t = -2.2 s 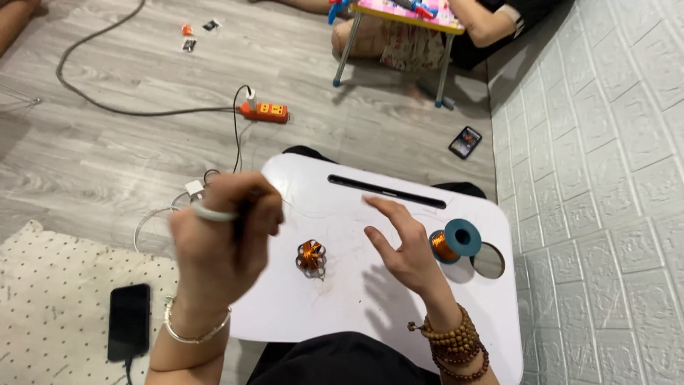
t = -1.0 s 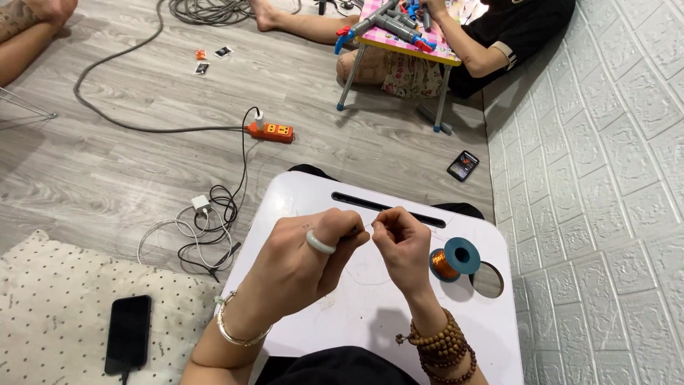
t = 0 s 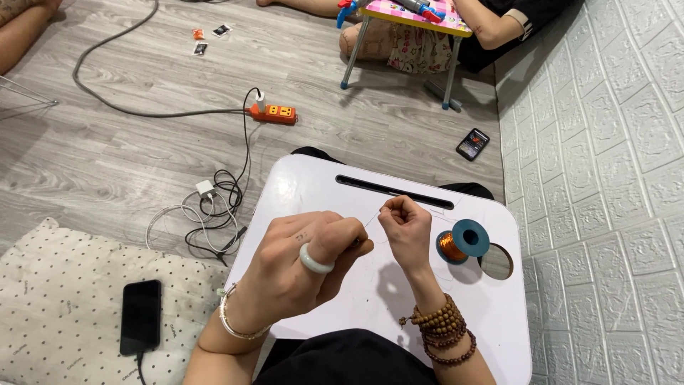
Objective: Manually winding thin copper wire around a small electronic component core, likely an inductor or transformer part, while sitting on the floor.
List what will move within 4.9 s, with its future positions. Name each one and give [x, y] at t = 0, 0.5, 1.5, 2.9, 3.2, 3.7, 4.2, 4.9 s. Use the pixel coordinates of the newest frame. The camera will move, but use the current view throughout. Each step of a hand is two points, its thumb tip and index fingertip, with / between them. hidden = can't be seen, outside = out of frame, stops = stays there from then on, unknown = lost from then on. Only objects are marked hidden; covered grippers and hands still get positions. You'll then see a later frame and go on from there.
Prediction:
dark screwdriver-like rod with copper coil: [357, 243] [340, 234] [291, 202] [378, 202] [378, 203] [371, 200] [353, 204] [311, 217]
thin copper wire strand: [373, 218] [367, 217] hidden hidden hidden [395, 204] [383, 213] [366, 214]
left hand: [372, 239]/[360, 233] [359, 230]/[344, 229] [322, 191]/[312, 190] [386, 215]/[387, 198] [388, 214]/[387, 199] [383, 208]/[376, 197] [370, 207]/[360, 198] [339, 210]/[325, 210]
right hand: [381, 212]/[380, 213] [381, 208]/[380, 210] [401, 199]/[401, 174] [381, 208]/[376, 202] [384, 207]/[382, 203] [391, 206]/[391, 213] [392, 215]/[393, 221] [391, 218]/[389, 222]

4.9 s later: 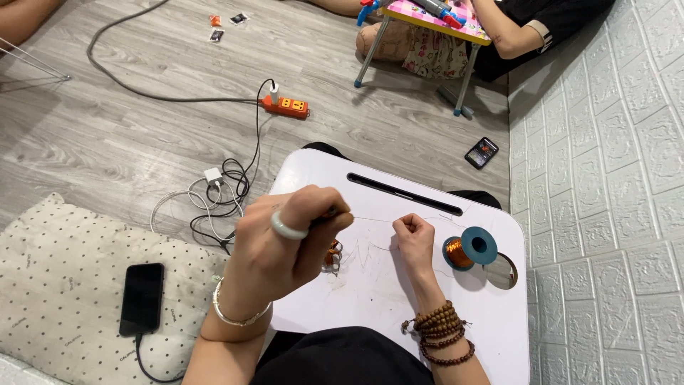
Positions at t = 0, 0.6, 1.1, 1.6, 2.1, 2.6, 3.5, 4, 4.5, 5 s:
dark screwdriver-like rod with copper coil: [326, 218] [355, 204] [390, 197] [381, 202] [363, 196] [359, 195] [397, 218] [425, 223] [418, 218] [416, 225]
thin copper wire strand: [373, 219] hidden hidden [411, 199] hidden hidden [426, 215] hidden hidden hidden
left hand: [355, 213]/[342, 212] [371, 207]/[364, 198] [398, 209]/[401, 195] [396, 210]/[398, 192] [389, 195]/[393, 181] [381, 186]/[388, 174] [418, 227]/[433, 214] [446, 243]/[480, 205] [433, 228]/[443, 227] [431, 233]/[435, 241]
right hand: [395, 224]/[393, 228] [420, 252]/[416, 196] [401, 214]/[397, 206] [425, 207]/[423, 203] [417, 145]/[400, 119] [396, 178]/[375, 158] [426, 218]/[432, 222] [461, 213]/[470, 224] [451, 211]/[459, 216] [450, 221]/[465, 223]

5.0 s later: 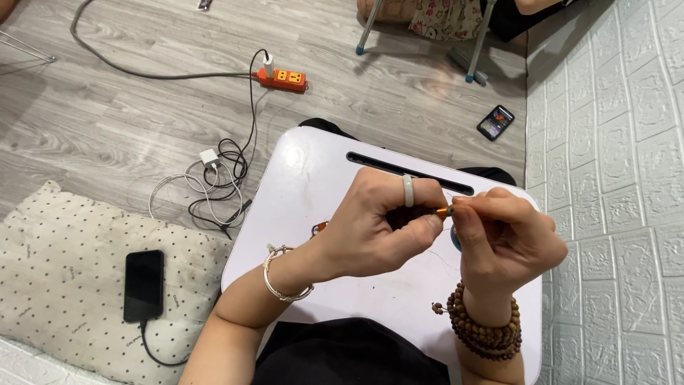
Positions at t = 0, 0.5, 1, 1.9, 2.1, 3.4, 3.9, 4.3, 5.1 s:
dark screwdriver-like rod with copper coil: [414, 215] [411, 212] [425, 214] [428, 199] [426, 206] [415, 215] [416, 221] stops
thin copper wire strand: hidden hidden [470, 201] [474, 192] [473, 194] [455, 209] [450, 213] [450, 212] [455, 210]
left hand: [429, 225]/[434, 232] [430, 224]/[445, 237] [448, 230]/[445, 206] [446, 201]/[456, 195] [448, 214]/[443, 188] [426, 230]/[434, 223] [424, 237]/[432, 231] [423, 234]/[433, 228] [434, 243]/[433, 215]
right hand: [455, 207]/[471, 209] [467, 206]/[482, 211] [477, 206]/[490, 213] [471, 200]/[485, 209] [467, 200]/[481, 210] [456, 216]/[473, 217] [461, 223]/[473, 224] stops

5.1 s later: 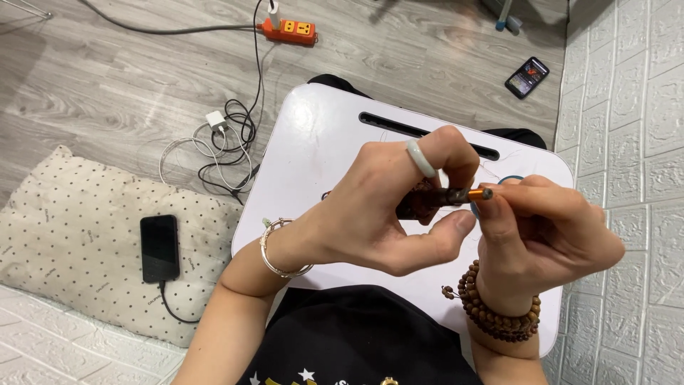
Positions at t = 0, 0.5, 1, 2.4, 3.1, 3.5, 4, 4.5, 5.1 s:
dark screwdriver-like rod with copper coil: [440, 199] [446, 188] [440, 185] [435, 194] [452, 183] [453, 187] [450, 191] [428, 204] [432, 204]
thin copper wire strand: [485, 185] [503, 177] [492, 176] [482, 179] [499, 171] [500, 174] [493, 179] [466, 195] [470, 193]
left hand: [458, 225]/[459, 193] [475, 205]/[472, 177] [458, 194]/[473, 181] [452, 211]/[445, 180] [475, 199]/[487, 159] [476, 198]/[476, 172] [464, 206]/[477, 192] [438, 222]/[429, 210] [443, 219]/[444, 208]
right hand: [489, 195]/[505, 195] [497, 185]/[512, 193] [485, 185]/[505, 188] [477, 188]/[495, 194] [493, 179]/[507, 188] [494, 179]/[511, 188] [492, 188]/[506, 192] [472, 204]/[491, 200] [477, 201]/[495, 204]

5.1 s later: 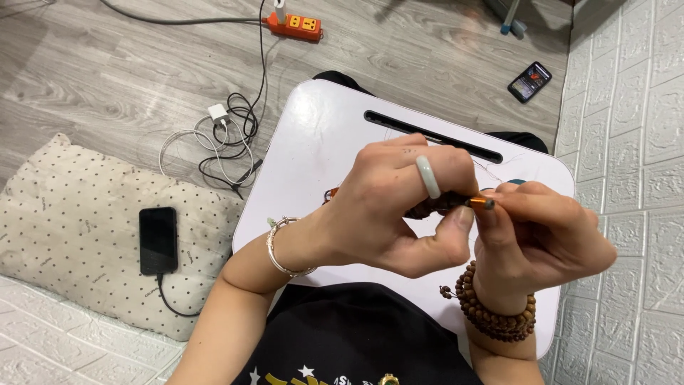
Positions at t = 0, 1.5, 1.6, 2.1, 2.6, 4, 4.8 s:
dark screwdriver-like rod with copper coil: [447, 202] [457, 170] [457, 170] [460, 185] [462, 176] [452, 199] [463, 201]
thin copper wire strand: [482, 194] [502, 170] [501, 172] [494, 181] [503, 168] [493, 194] [505, 194]
left hand: [457, 218]/[459, 207] [483, 191]/[497, 151] [485, 194]/[498, 148] [486, 211]/[497, 154] [487, 193]/[493, 180] [459, 224]/[467, 194] [485, 219]/[483, 190]
right hand: [487, 201]/[505, 205] [503, 167]/[523, 153] [497, 175]/[511, 152] [484, 187]/[495, 167] [495, 170]/[518, 168] [482, 200]/[503, 201] [501, 203]/[518, 197]

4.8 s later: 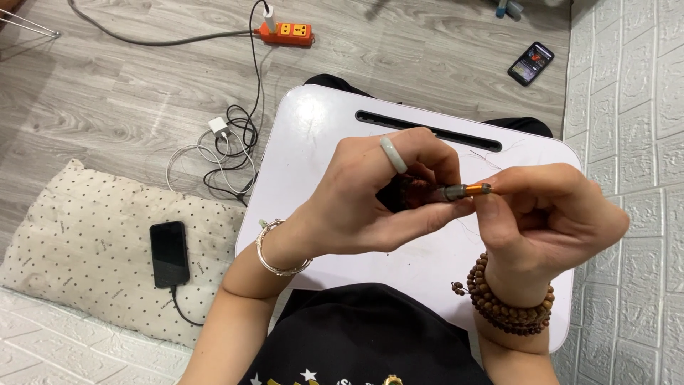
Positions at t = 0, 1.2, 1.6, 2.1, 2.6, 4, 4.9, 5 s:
dark screwdriver-like rod with copper coil: [436, 195] [446, 191] [439, 200] [424, 214] [433, 222] [425, 203] [437, 188] [436, 189]
thin copper wire strand: [484, 183] [496, 180] [476, 190] [455, 208] [457, 213] [468, 192] [485, 178] [485, 179]
left hand: [462, 211]/[454, 182] [470, 210]/[466, 178] [459, 213]/[461, 194] [425, 235]/[428, 220] [430, 236]/[439, 216] [445, 219]/[440, 197] [461, 204]/[465, 179] [463, 207]/[467, 179]
right hand: [486, 192]/[502, 185] [490, 188]/[512, 189] [481, 195]/[499, 190] [467, 213]/[488, 201] [466, 219]/[488, 205] [476, 197]/[493, 193] [480, 185]/[500, 185] [481, 186]/[502, 186]

